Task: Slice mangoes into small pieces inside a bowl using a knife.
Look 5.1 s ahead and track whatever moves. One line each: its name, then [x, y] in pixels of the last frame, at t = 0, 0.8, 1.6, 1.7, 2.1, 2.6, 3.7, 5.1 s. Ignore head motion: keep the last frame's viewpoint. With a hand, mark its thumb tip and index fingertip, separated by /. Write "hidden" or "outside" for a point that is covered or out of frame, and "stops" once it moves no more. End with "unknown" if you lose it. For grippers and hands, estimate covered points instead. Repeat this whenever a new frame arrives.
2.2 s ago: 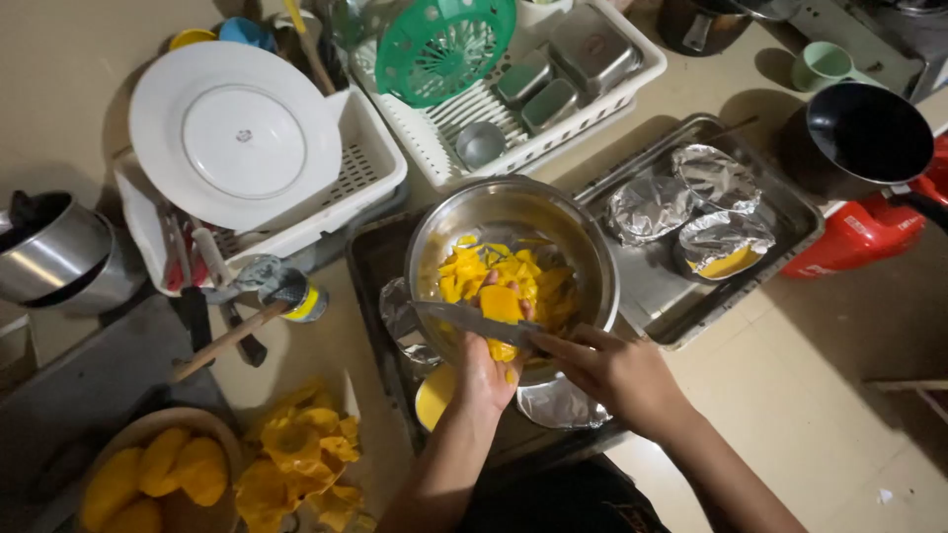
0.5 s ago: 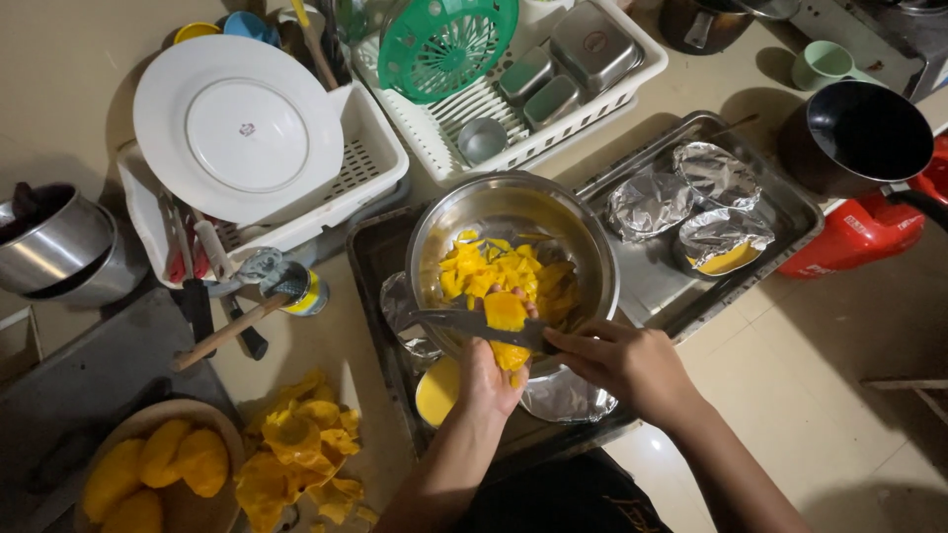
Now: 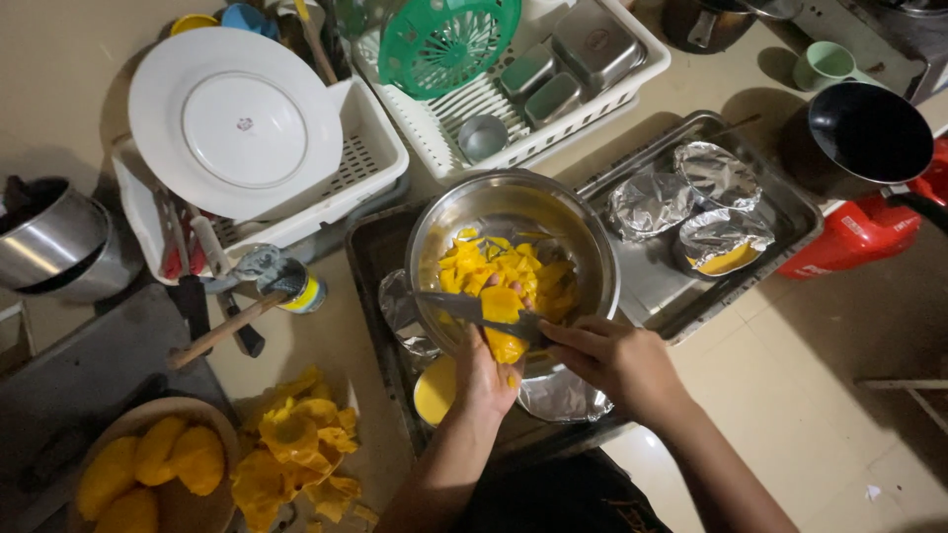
black-handled kitchen knife: [501, 317] [512, 305] [547, 283] [544, 290] [530, 301] [528, 301] [562, 314] [538, 330]
peeled mango: [502, 324] [507, 320] [542, 302] [530, 308] [519, 322] [519, 325] [502, 315] [511, 290]
left hand: [471, 305]/[496, 282] [482, 303]/[508, 281] [532, 330]/[557, 312] [537, 332]/[558, 304] [531, 345]/[537, 301] [533, 348]/[529, 297] [505, 343]/[520, 266] [495, 257]/[517, 270]
right hand: [556, 355]/[546, 326] [563, 352]/[557, 323] [584, 336]/[580, 311] [580, 341]/[575, 317] [573, 348]/[568, 322] [568, 346]/[565, 314] [596, 346]/[612, 303] [594, 383]/[584, 352]

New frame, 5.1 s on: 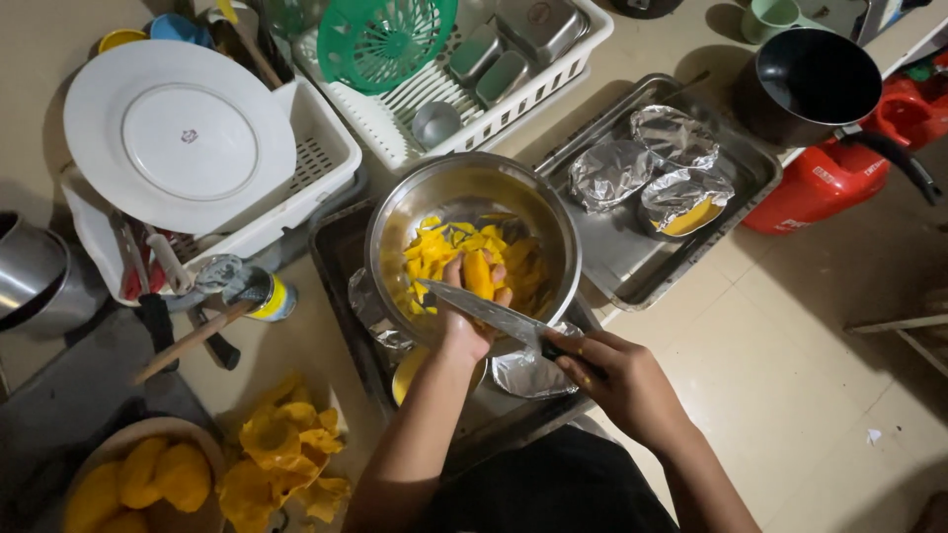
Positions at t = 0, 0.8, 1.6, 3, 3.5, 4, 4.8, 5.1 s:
black-handled kitchen knife: [502, 318] [478, 318] [488, 303] [489, 277] [527, 279] [488, 298] [486, 303] [474, 295]
peeled mango: [477, 281] [492, 294] [496, 301] [509, 319] [487, 299] [477, 307] [484, 308] [489, 310]
left hand: [457, 250]/[481, 261] [474, 266]/[502, 279] [476, 269]/[506, 276] [526, 337]/[520, 297] [495, 308]/[483, 271] [457, 283]/[484, 283] [463, 288]/[486, 286] [465, 287]/[488, 289]
right hand: [561, 364]/[549, 335] [540, 357]/[530, 328] [544, 346]/[537, 317] [531, 325]/[529, 293] [561, 315]/[549, 306] [538, 346]/[526, 314] [545, 347]/[527, 316] [530, 338]/[515, 306]

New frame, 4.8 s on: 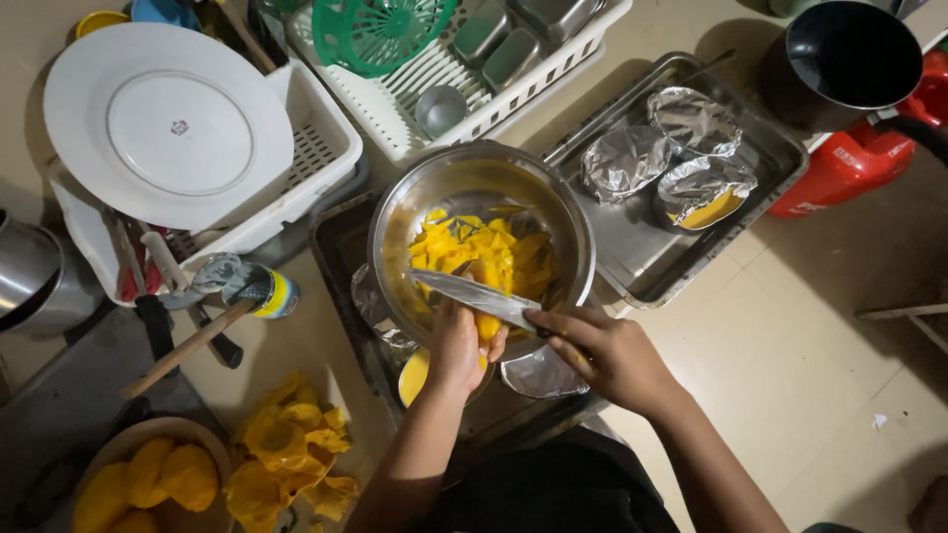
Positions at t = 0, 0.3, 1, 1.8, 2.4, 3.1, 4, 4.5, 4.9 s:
black-handled kitchen knife: [489, 301] [476, 292] [490, 277] [483, 311] [473, 312] [475, 298] [483, 317] [481, 312] [490, 303]
left hand: [465, 283]/[489, 281] [466, 283]/[491, 284] [448, 281]/[480, 289] [455, 282]/[482, 261] [461, 285]/[489, 272] [466, 293]/[492, 279] [450, 291]/[488, 284] [461, 290]/[493, 281] [468, 296]/[501, 284]
right hand: [550, 346]/[531, 314] [534, 336]/[519, 303] [536, 322]/[522, 287] [539, 354]/[521, 320] [530, 351]/[515, 319] [532, 340]/[514, 303] [547, 353]/[526, 321] [542, 349]/[522, 317] [547, 341]/[528, 308]

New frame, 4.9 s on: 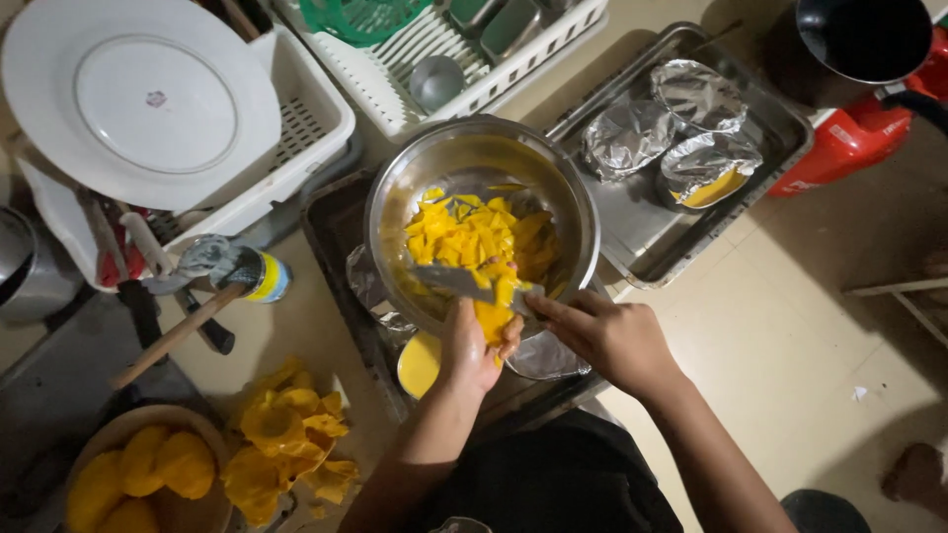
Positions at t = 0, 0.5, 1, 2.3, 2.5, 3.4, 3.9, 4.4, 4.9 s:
black-handled kitchen knife: [492, 289] [493, 291] [506, 256] [556, 267] [559, 263] [559, 288] [554, 279] [492, 320] [476, 317]
peeled mango: [492, 306] [487, 307] [482, 303] [513, 294] [514, 303] [460, 274] [478, 283] stops
left hand: [469, 280]/[503, 268] [453, 282]/[489, 267] [450, 284]/[491, 287] [531, 309]/[540, 281] [525, 311]/[536, 280] [433, 244]/[476, 241] [456, 256]/[485, 239] [447, 243]/[464, 250] [449, 249]/[468, 252]
right hand: [551, 328]/[532, 294] [550, 329]/[531, 295] [566, 306]/[548, 270] [590, 314]/[625, 317] [590, 309]/[629, 314] [597, 339]/[625, 331] [591, 336]/[596, 314] [552, 369]/[533, 332] [533, 360]/[517, 324]

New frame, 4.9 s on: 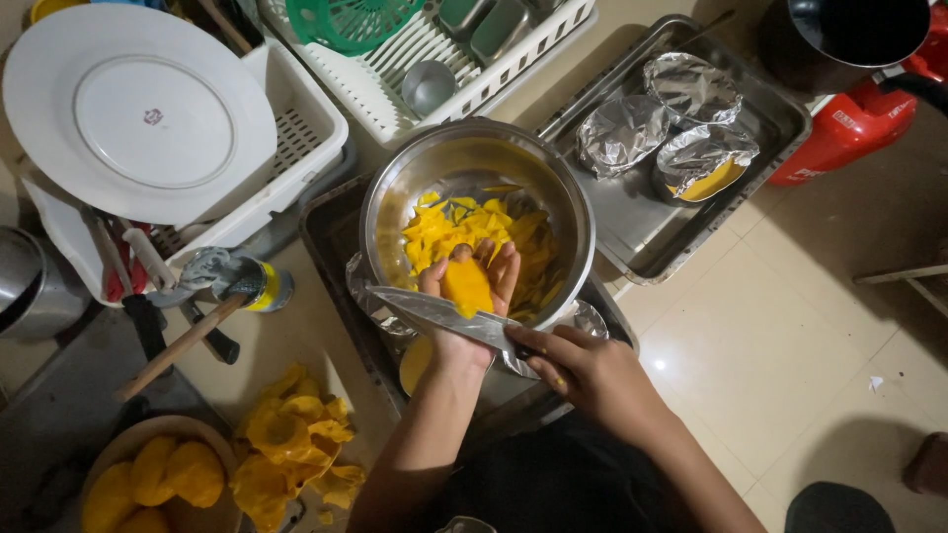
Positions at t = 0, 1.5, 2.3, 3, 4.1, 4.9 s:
black-handled kitchen knife: [471, 324] [462, 312] [476, 307] [472, 298] [542, 260] [487, 316]
peeled mango: [467, 287] [479, 309] [479, 313] [473, 313] [455, 284] [465, 298]
left hand: [442, 257]/[461, 259] [460, 272]/[482, 274] [455, 276]/[486, 269] [440, 279]/[473, 264] [441, 276]/[443, 240] [429, 276]/[454, 243]
right hand: [530, 365]/[512, 330] [523, 347]/[508, 312] [533, 344]/[520, 310] [527, 339]/[515, 300] [573, 314]/[571, 273] [541, 383]/[536, 347]

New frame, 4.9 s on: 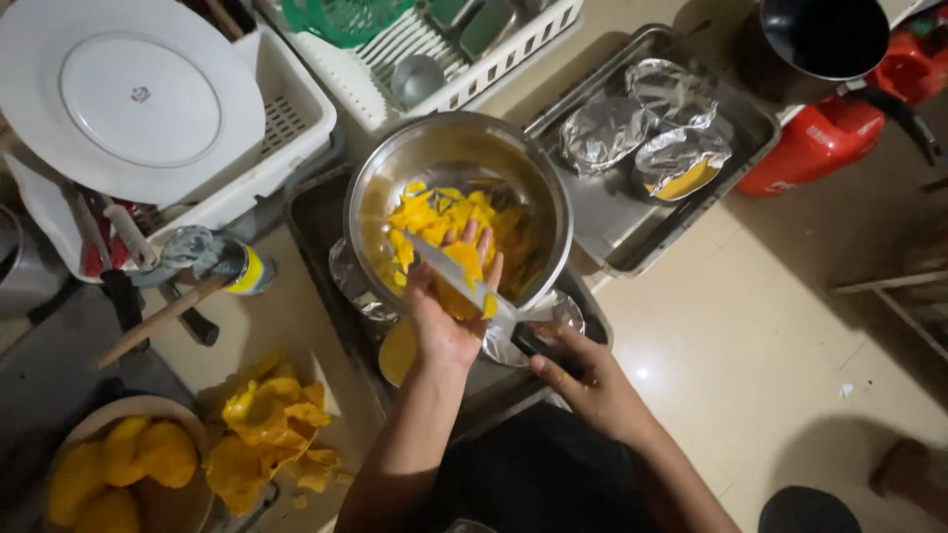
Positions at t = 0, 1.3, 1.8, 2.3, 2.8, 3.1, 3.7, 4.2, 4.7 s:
black-handled kitchen knife: [481, 298] [470, 265] [474, 269] [483, 269] [488, 251] [490, 244] [501, 245] [532, 205] [483, 190]
peeled mango: [459, 280] [472, 271] [466, 273] [464, 274] [472, 271] [473, 273] [442, 274] [481, 260] [478, 278]
left hand: [425, 257]/[450, 225] [470, 292]/[462, 222] [477, 289]/[457, 226] [473, 287]/[461, 230] [484, 289]/[478, 226] [485, 291]/[483, 233] [417, 245]/[447, 223] [468, 240]/[461, 209] [459, 255]/[483, 221]
right hand: [533, 364]/[529, 329] [523, 305]/[512, 280] [525, 305]/[517, 278] [539, 306]/[532, 280] [542, 291]/[533, 271] [545, 288]/[537, 273] [543, 312]/[541, 286] [503, 270]/[521, 261] [494, 270]/[513, 233]

